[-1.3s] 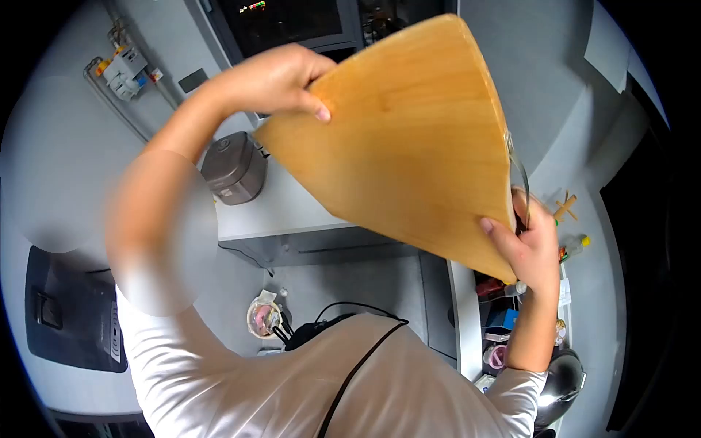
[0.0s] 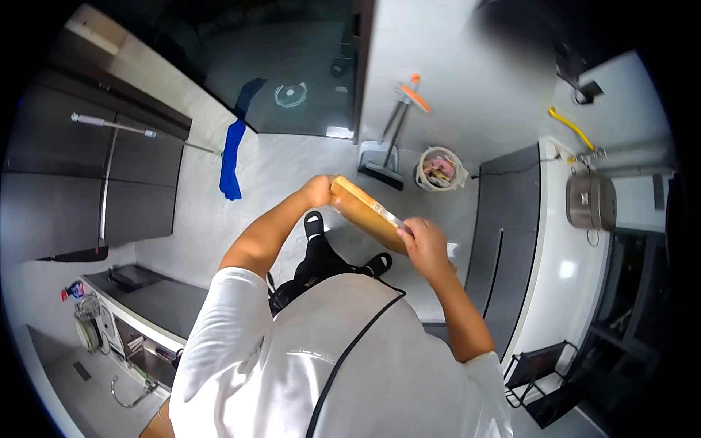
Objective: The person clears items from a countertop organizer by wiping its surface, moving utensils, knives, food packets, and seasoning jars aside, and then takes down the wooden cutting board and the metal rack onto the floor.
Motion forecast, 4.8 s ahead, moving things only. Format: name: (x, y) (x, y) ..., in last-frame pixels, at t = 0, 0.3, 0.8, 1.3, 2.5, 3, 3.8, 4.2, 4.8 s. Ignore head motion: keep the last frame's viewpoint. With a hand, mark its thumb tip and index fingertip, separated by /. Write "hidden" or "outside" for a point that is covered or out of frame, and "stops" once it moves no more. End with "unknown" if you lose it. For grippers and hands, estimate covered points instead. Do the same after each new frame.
large wooden cutting board with metal handle: (370, 217) (349, 198) (325, 169) (322, 156) (329, 139) (320, 135) stops
left hand: (340, 202)/(341, 188) (295, 169)/(293, 155) (285, 154)/(283, 135) (295, 140)/(292, 121) (297, 147)/(292, 140) (337, 149)/(341, 134) (498, 271)/(500, 263) (563, 310)/(561, 304) (569, 388)/(564, 379)
right hand: (401, 232)/(408, 228) (334, 180)/(340, 177) (308, 143)/(313, 141) (306, 122)/(309, 122) (324, 108)/(324, 102) (373, 187)/(379, 181) (492, 356)/(491, 355) (525, 385)/(522, 381) (526, 388)/(525, 386)

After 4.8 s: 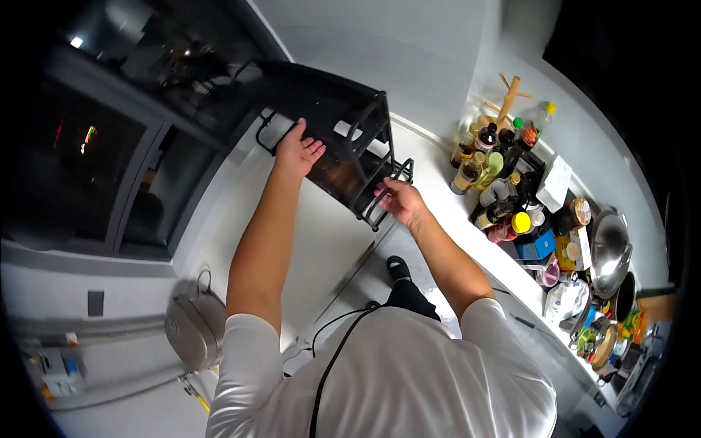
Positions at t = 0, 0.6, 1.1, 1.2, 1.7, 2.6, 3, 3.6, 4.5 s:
black metal tiered rack: (334, 134) (331, 133) (333, 145) (338, 152) (412, 272) (494, 425) outside outside (446, 432)
left hand: (302, 120)/(305, 131) (309, 119)/(308, 118) (302, 133)/(305, 129) (307, 148)/(312, 142) (401, 335)/(415, 323) outside outside outside outside
right hand: (385, 178)/(384, 178) (383, 181)/(380, 168) (393, 208)/(390, 187) (401, 224)/(397, 202) (457, 363)/(457, 337) outside outside outside (427, 415)/(424, 417)

